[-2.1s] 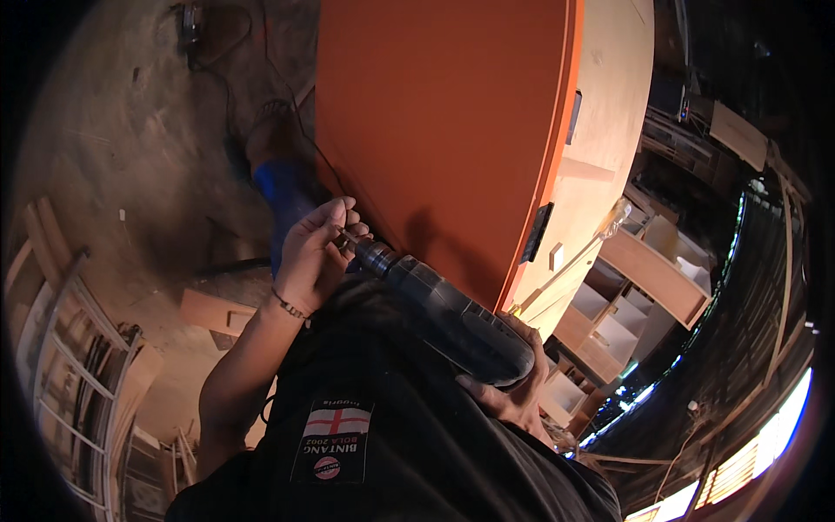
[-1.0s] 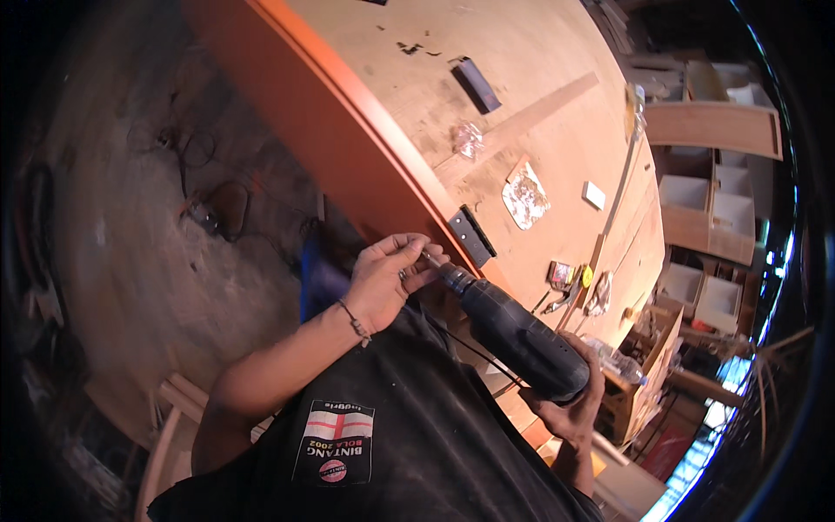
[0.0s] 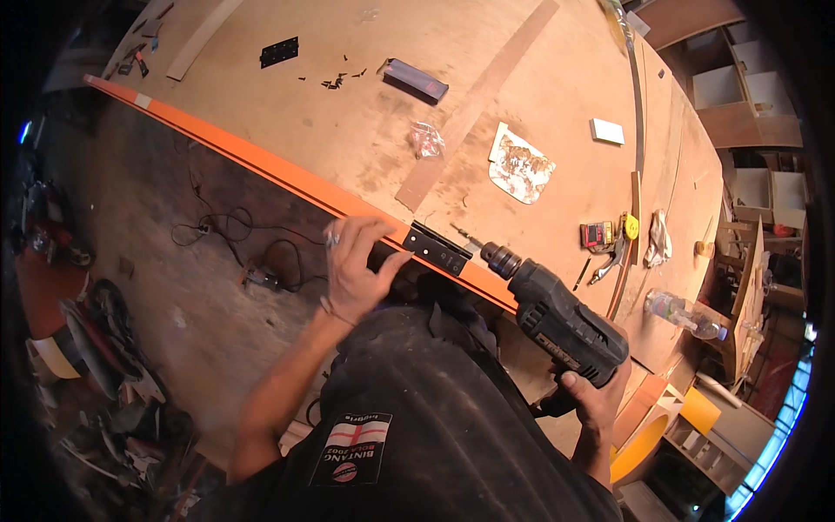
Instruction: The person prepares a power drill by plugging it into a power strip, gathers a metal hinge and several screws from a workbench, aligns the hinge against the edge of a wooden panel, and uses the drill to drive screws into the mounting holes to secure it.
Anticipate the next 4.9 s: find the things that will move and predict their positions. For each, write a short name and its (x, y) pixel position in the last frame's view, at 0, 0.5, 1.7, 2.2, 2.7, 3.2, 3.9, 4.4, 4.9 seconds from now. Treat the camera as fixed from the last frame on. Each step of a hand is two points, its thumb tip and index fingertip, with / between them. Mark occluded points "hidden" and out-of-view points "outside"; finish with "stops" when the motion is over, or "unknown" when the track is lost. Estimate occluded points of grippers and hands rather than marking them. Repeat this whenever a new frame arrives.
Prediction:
black corded power drill: (564, 324) (571, 324) (490, 275) (483, 273) (484, 272) (485, 268) (482, 264) stops
small black screw: (454, 227) (473, 222) hidden hidden hidden hidden hidden hidden hidden
left hand: (401, 251)/(388, 227) (399, 248)/(416, 219) (413, 251)/(424, 224) (414, 251)/(425, 225) (413, 252)/(425, 224) (415, 252)/(424, 226) (414, 253)/(423, 225) (408, 254)/(415, 239) (409, 253)/(418, 237)
right hand: (566, 374)/(592, 319) (574, 371)/(599, 326) (507, 347)/(532, 239) (501, 347)/(526, 236) (501, 345)/(523, 234) (505, 341)/(522, 229) (514, 333)/(513, 225) (513, 329)/(521, 222) (508, 334)/(534, 224)

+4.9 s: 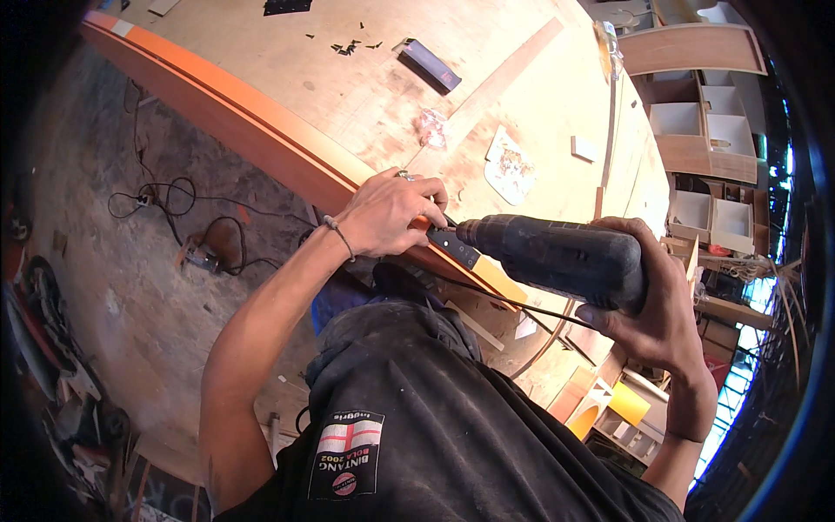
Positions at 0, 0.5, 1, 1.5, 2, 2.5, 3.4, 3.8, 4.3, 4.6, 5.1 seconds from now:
black corded power drill: (556, 257) (555, 258) (552, 257) (545, 267) (547, 260) (541, 263) (530, 265) (536, 253) (603, 282) (595, 319) (585, 366)
left hand: (424, 241)/(437, 226) (425, 239)/(435, 229) (424, 239)/(434, 230) (429, 237)/(443, 206) (431, 241)/(443, 213) (431, 243)/(445, 214) (429, 241)/(441, 213) (426, 243)/(438, 210) (421, 231)/(410, 207) (403, 224)/(408, 208) (330, 48)/(321, 42)
right hand: (583, 320)/(595, 232) (580, 319)/(594, 229) (584, 314)/(593, 231) (580, 324)/(584, 243) (582, 317)/(585, 234) (579, 322)/(578, 239) (575, 315)/(558, 240) (585, 297)/(565, 224) (602, 324)/(620, 283) (595, 347)/(601, 333) (581, 389)/(583, 385)

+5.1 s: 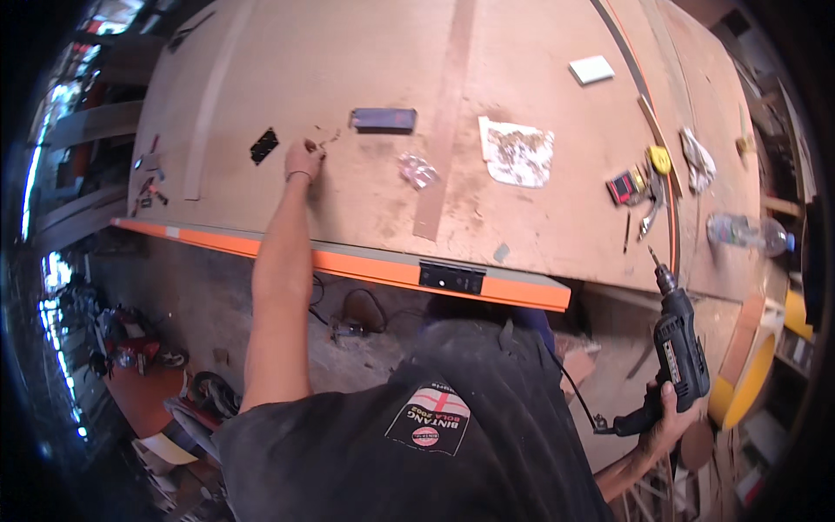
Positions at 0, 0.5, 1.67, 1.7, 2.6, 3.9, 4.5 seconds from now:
black corded power drill: (680, 346) (663, 375) (536, 371) (537, 370) (538, 316) (520, 314) (491, 310)
small black screw: hidden hidden (437, 325) (439, 324) (476, 276) (478, 273) (464, 278)
left hand: (322, 150)/(314, 149) (319, 140)/(316, 142) (424, 321)/(435, 321) (426, 319)/(437, 320) (466, 277)/(476, 269) (468, 277)/(479, 270) (461, 286)/(473, 280)
right hand: (671, 382)/(684, 369) (647, 409)/(670, 398) (558, 426)/(578, 353) (559, 426)/(579, 353) (561, 384)/(569, 288) (540, 380)/(540, 277) (525, 374)/(504, 287)

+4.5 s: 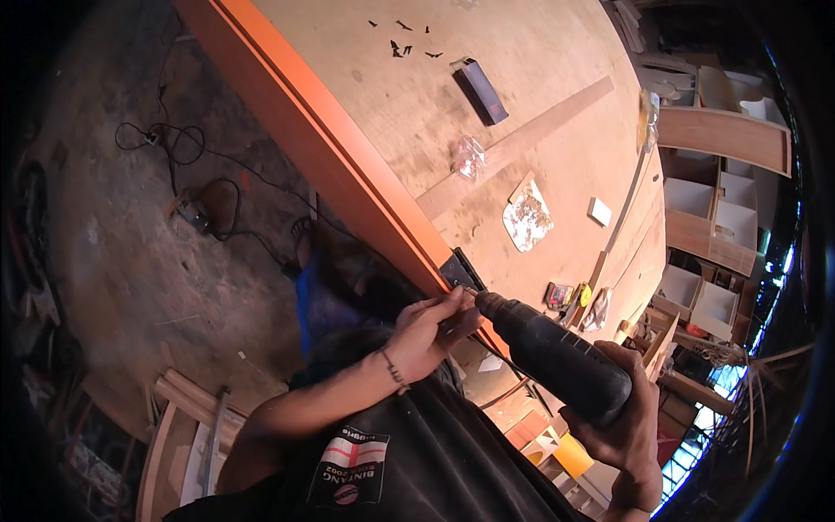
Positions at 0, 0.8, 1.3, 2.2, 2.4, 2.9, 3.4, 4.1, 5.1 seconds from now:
black corded power drill: (558, 355) (554, 361) (555, 357) (555, 350) (555, 350) (548, 347) (586, 339) (565, 319) outside
left hand: (458, 295)/(468, 296) (444, 286)/(464, 256) (440, 290)/(464, 255) unknown
right hand: (569, 412)/(598, 349) (563, 419)/(594, 349) (563, 413)/(593, 342) (563, 407)/(588, 334) (563, 407)/(589, 337) (561, 398)/(584, 327) (606, 400)/(629, 319) (577, 359)/(566, 325) outside

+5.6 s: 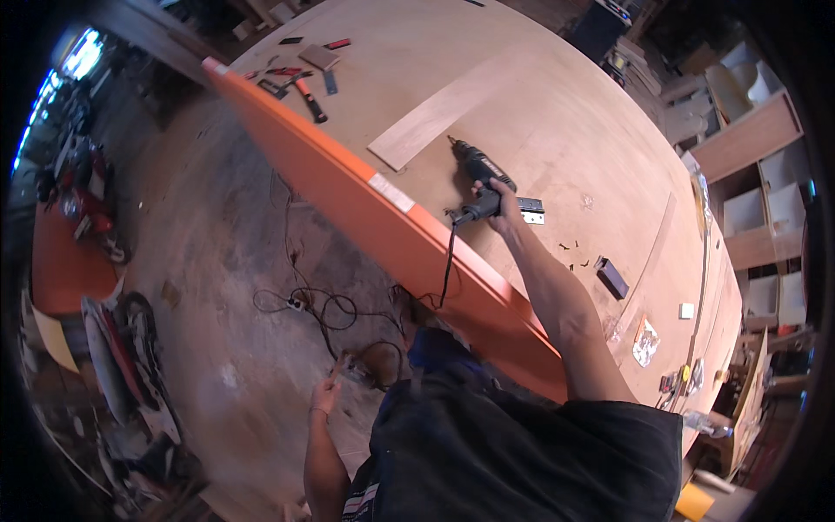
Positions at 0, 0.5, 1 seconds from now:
black corded power drill: (483, 170) (478, 188) (478, 188)
left hand: (340, 382)/(334, 378) (305, 342)/(302, 339) (304, 257)/(303, 250)
right hand: (493, 176)/(485, 176) (543, 216)/(549, 204) (530, 238)/(538, 223)

